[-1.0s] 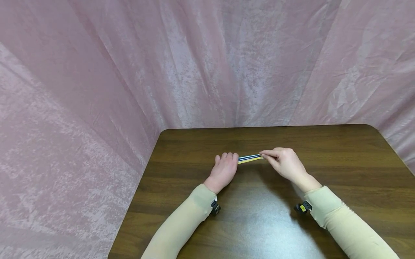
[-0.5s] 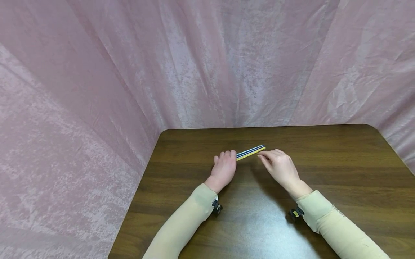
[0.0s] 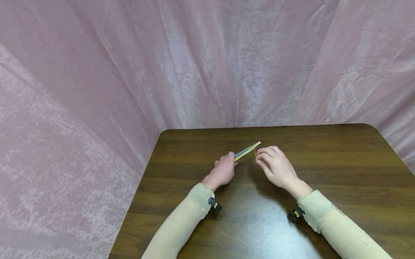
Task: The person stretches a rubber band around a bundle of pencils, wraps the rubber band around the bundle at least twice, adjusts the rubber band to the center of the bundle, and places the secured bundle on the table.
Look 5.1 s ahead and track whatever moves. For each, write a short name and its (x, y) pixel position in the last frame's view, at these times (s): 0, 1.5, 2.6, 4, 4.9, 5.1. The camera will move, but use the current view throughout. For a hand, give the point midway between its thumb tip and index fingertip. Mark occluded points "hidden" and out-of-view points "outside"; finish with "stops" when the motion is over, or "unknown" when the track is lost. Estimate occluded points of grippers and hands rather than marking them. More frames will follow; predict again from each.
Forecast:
bundle of colored pencils: (241, 154) (240, 153) (242, 163) (235, 152) (230, 151) (231, 152)
yellow rubber band: (255, 153) (247, 159) (251, 163) (247, 155) (242, 159) (242, 157)
left hand: (234, 161) (226, 158) (228, 164) (222, 155) (219, 156) (219, 158)
right hand: (255, 161) (256, 150) (245, 165) (245, 165) (244, 167) (243, 164)

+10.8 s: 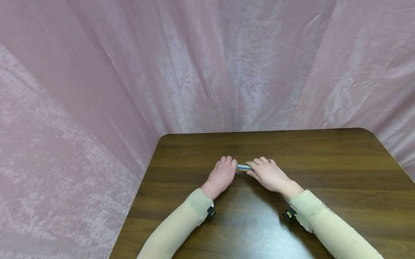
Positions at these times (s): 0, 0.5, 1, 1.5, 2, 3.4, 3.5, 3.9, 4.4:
right hand: (244, 168) (246, 168) (242, 168) (247, 169) (245, 170) (243, 169) (246, 170) (245, 173) (258, 172)

